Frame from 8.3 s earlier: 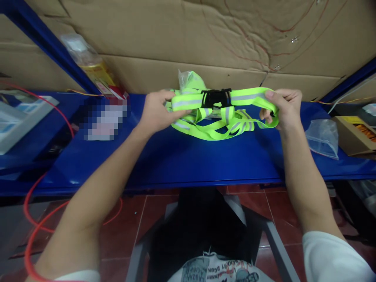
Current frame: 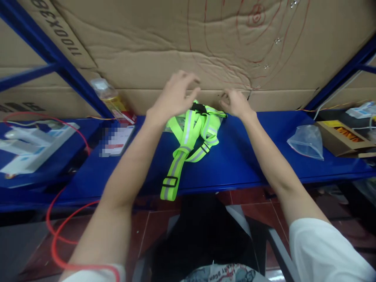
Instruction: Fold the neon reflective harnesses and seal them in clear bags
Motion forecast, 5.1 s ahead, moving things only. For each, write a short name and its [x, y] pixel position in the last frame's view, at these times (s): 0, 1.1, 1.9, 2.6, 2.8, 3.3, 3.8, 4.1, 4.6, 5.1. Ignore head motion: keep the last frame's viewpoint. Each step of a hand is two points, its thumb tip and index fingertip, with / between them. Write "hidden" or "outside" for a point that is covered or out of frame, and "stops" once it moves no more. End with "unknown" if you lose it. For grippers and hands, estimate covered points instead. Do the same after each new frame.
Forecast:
neon reflective harness with black buckle: [194, 135] [200, 140] [200, 138] [202, 137] [203, 137] [204, 142] [199, 145] [200, 146] [199, 145] [204, 145]
left hand: [199, 92]/[198, 82] [201, 119]/[203, 110] stops

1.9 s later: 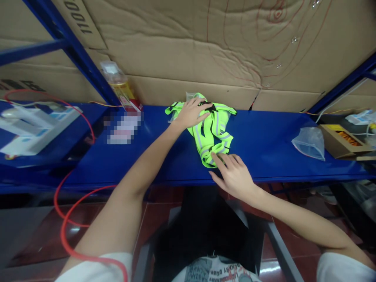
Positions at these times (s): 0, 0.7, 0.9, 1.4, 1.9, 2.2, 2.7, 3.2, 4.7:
neon reflective harness with black buckle: [209, 132] [211, 130] [212, 130] [212, 136] [208, 138] [209, 139] [206, 139] [213, 139] [211, 141]
right hand: [211, 170]/[212, 154] [240, 160]/[235, 157] [256, 148]/[251, 154] [236, 167]/[237, 174] [230, 171]/[226, 157] [195, 197]/[190, 184] [237, 152]/[239, 153] [257, 160]/[262, 151] [238, 191]/[232, 177]

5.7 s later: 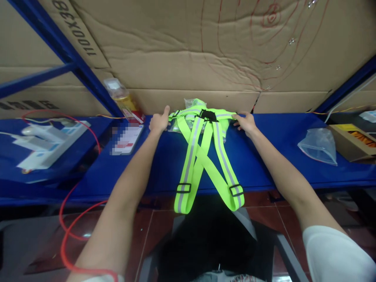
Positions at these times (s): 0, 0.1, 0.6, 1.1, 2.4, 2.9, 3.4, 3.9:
neon reflective harness with black buckle: [204, 147] [205, 149] [204, 144] [208, 141] [202, 153] [208, 153] [202, 148] [203, 148]
left hand: [171, 109]/[168, 121] [175, 112]/[170, 120] [161, 95]/[161, 107] [148, 89]/[163, 98] [153, 96]/[163, 110] [181, 121]/[173, 112] [173, 108]/[167, 114] [172, 108]/[163, 112]
right hand: [230, 115]/[237, 113] [229, 117]/[236, 115] [238, 106]/[242, 108] [252, 95]/[249, 101] [233, 112]/[238, 110] [240, 108]/[246, 111] [243, 111]/[239, 100] [236, 119]/[242, 114]

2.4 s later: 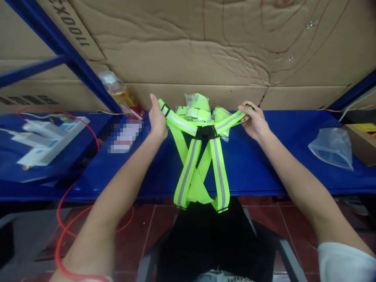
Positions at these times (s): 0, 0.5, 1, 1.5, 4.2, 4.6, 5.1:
neon reflective harness with black buckle: [203, 154] [209, 154] [203, 148] [204, 148] [215, 161] stops
left hand: [151, 91]/[162, 107] [181, 119]/[173, 109] [173, 105]/[167, 111] [172, 104]/[162, 109] [215, 139]/[217, 125] [212, 130]/[216, 115] [218, 156]/[223, 133]
right hand: [237, 109]/[243, 107] [245, 105]/[251, 108] [248, 109]/[244, 96] [240, 117]/[247, 112] [228, 120]/[227, 113] [231, 116]/[227, 108] [224, 127]/[218, 115]

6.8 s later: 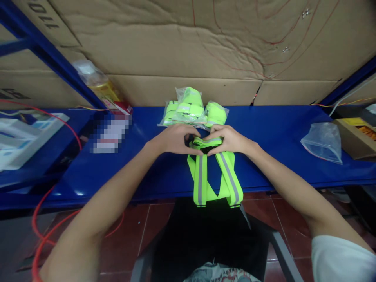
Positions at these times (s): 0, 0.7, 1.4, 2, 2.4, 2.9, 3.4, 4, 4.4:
neon reflective harness with black buckle: [213, 164] [210, 165] [208, 164] [206, 163] [208, 164] [209, 162] [209, 167] [207, 166] [201, 164]
left hand: [202, 156]/[200, 141] [205, 152]/[203, 144] [200, 149]/[202, 142] [203, 146]/[200, 140] [203, 146]/[205, 129] [200, 137]/[203, 130] [205, 153]/[198, 146] [200, 150]/[200, 150] [199, 143]/[199, 135]
right hand: [207, 157]/[202, 141] [207, 138]/[206, 139] [205, 152]/[207, 139] [206, 149]/[209, 138] [205, 147]/[207, 137] [208, 140]/[206, 134] [209, 150]/[206, 142] [209, 149]/[223, 141] [208, 143]/[219, 140]

